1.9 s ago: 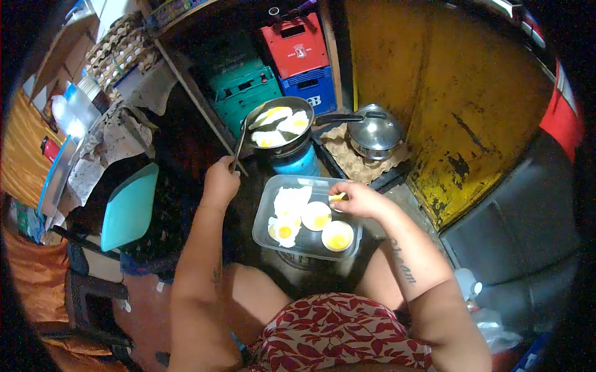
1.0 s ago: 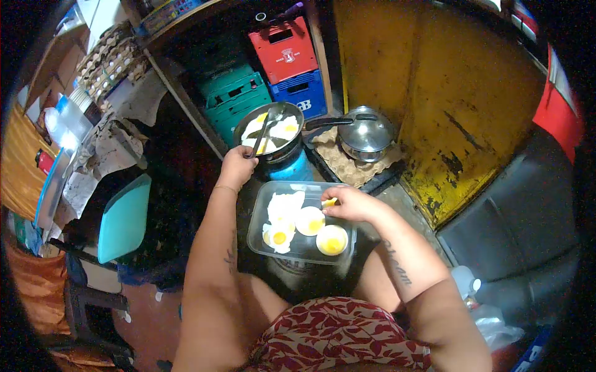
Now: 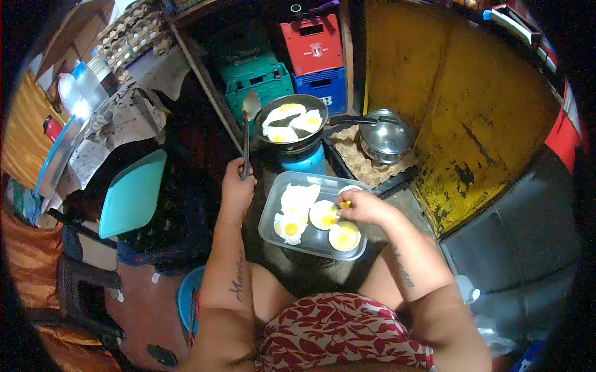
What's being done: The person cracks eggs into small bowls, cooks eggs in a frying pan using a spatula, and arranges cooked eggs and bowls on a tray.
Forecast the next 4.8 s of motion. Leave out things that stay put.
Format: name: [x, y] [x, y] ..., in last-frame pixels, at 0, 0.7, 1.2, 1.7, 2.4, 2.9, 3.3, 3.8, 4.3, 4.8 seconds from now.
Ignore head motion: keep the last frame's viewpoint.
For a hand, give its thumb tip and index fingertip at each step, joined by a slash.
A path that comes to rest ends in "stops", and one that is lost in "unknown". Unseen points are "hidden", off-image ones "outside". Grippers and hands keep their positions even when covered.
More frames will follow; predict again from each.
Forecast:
metal spatula: [247, 132] [263, 131] [268, 116] [261, 134] [264, 135] [278, 138] [278, 137] [253, 134] [251, 144] [257, 133]
left hand: [252, 175]/[246, 161] [259, 148]/[265, 149] [259, 149]/[257, 137] [255, 160]/[254, 151] [251, 148]/[255, 144] [263, 144]/[266, 143] [268, 152]/[269, 150] [247, 158]/[248, 154] [219, 144]/[222, 148] [237, 125]/[238, 130]
right hand: [340, 215]/[338, 203] [347, 216]/[344, 201] [354, 214]/[350, 199] [349, 219]/[345, 203] [349, 220]/[345, 205] [345, 222]/[341, 207] [349, 223]/[344, 206] [346, 224]/[342, 208] stops

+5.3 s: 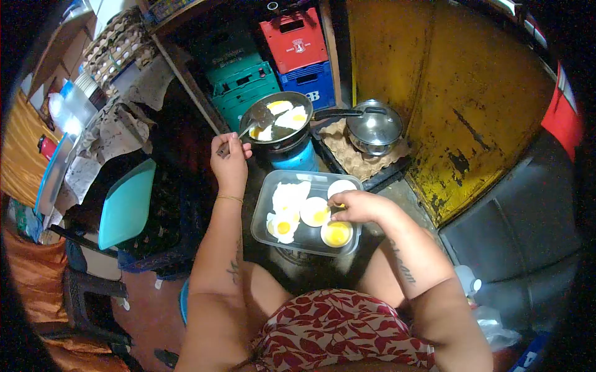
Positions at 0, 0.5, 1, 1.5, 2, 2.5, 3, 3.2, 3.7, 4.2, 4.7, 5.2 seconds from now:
metal spatula: [247, 131] [251, 135] [251, 132] [246, 132] [271, 129] [277, 132] [239, 142] [231, 151] [244, 153] [244, 150] [232, 153] [242, 152]
left hand: [234, 133]/[236, 137] [231, 138]/[234, 140] [242, 137]/[243, 139] [228, 121]/[228, 130] [266, 131]/[264, 133] [273, 148]/[269, 147] [236, 174]/[232, 169] [220, 172]/[218, 169] [222, 169]/[223, 168] [232, 169]/[230, 167] [209, 171]/[208, 171] [217, 169]/[216, 168]
right hand: [334, 220]/[331, 205] [333, 222]/[329, 206] [334, 221]/[331, 205] [333, 222]/[329, 206] [333, 224]/[329, 207] [334, 222]/[331, 206] [330, 222]/[328, 210] [324, 211]/[323, 203] [323, 219]/[320, 210] [326, 223]/[324, 211] [325, 226]/[322, 213] [328, 227]/[326, 215]

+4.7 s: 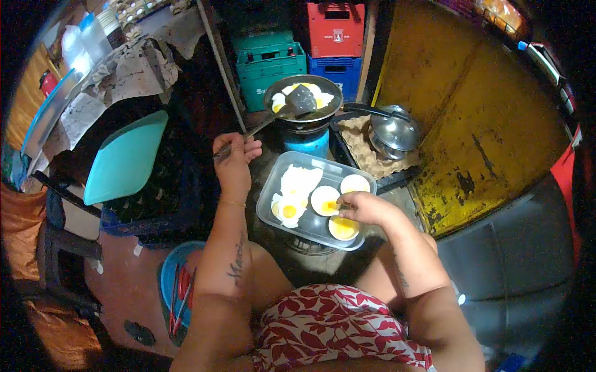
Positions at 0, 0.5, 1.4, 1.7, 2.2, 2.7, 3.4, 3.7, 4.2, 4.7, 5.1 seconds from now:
metal spatula: [267, 122] [273, 123] [289, 97] [299, 99] [293, 107] [261, 111] [287, 100] [298, 97] [305, 93] [308, 83] [308, 89]
left hand: [237, 135]/[235, 134] [242, 135]/[240, 134] [274, 118]/[271, 116] [289, 127]/[285, 123] [284, 128]/[280, 124] [240, 103]/[235, 107] [271, 76]/[267, 87] [284, 75]/[279, 85] [306, 66]/[290, 77] [301, 54]/[289, 66] [310, 58]/[294, 69]

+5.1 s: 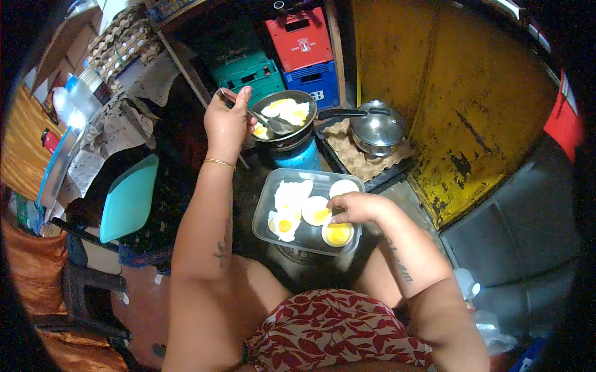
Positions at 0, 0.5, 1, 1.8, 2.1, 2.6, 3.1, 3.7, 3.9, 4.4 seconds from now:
metal spatula: [255, 115] [258, 116] [260, 117] [271, 128] [275, 116] [238, 137] [216, 148] [210, 148] [211, 147] [230, 145]
left hand: [248, 87]/[239, 101] [254, 90]/[245, 106] [257, 93]/[249, 109] [263, 136]/[260, 136] [269, 140]/[265, 137] [231, 162]/[228, 161] [200, 166]/[199, 168] [202, 168]/[200, 169] [209, 167]/[208, 168] [239, 167]/[234, 166]
right hand: [333, 223]/[330, 206] [333, 224]/[329, 206] [334, 224]/[329, 207] [335, 225]/[331, 208] [333, 225]/[330, 209] [334, 227]/[332, 212] [331, 196]/[331, 190] [332, 222]/[331, 208] [331, 221]/[330, 207] [333, 226]/[330, 211]

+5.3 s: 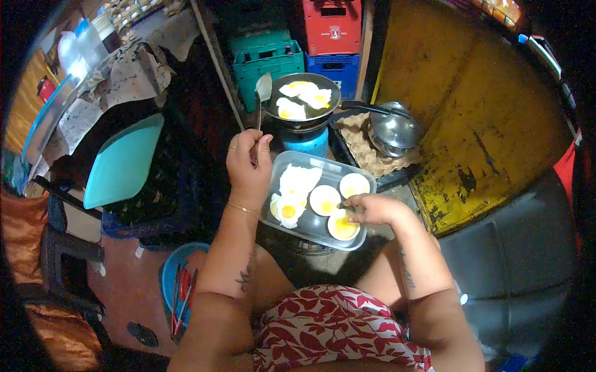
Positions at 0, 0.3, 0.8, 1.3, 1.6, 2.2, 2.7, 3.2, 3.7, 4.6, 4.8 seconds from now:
metal spatula: [260, 113] [261, 107] [263, 107] [274, 108] [289, 118] [266, 89] [260, 91] [253, 83] [250, 86] [233, 87] [230, 89]
rounded fried egg: [291, 110] [291, 110] [291, 110] [291, 110] [286, 106] [302, 103] stops
left hand: [269, 135]/[261, 136] [265, 129]/[259, 126] [261, 121]/[255, 118] [265, 132]/[259, 128] [281, 136]/[276, 131] [261, 108]/[256, 103] [257, 92]/[251, 91] [244, 86]/[239, 86] [231, 80]/[228, 80] [201, 68]/[197, 71] [200, 70]/[196, 74]

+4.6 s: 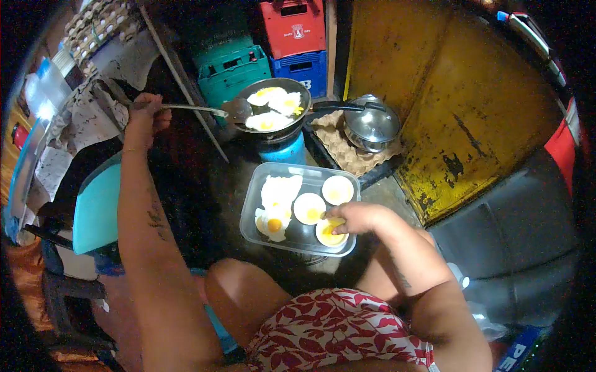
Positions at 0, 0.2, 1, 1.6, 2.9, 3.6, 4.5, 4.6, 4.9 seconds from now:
metal spatula: [196, 109] [194, 112] [217, 123] [210, 105] [222, 126] [221, 120] [218, 122] [226, 125] [226, 119]
rounded fried egg: [268, 122] [269, 122] [284, 118] [278, 121] [284, 119] [278, 121] [288, 116] [292, 112] [291, 110]
left hand: [160, 95]/[157, 98] [160, 97]/[157, 102] [181, 115]/[183, 121] [180, 83]/[179, 91] [188, 119]/[193, 125] [195, 115]/[192, 120] [175, 110]/[180, 115] [182, 119]/[187, 123] [186, 112]/[190, 116]

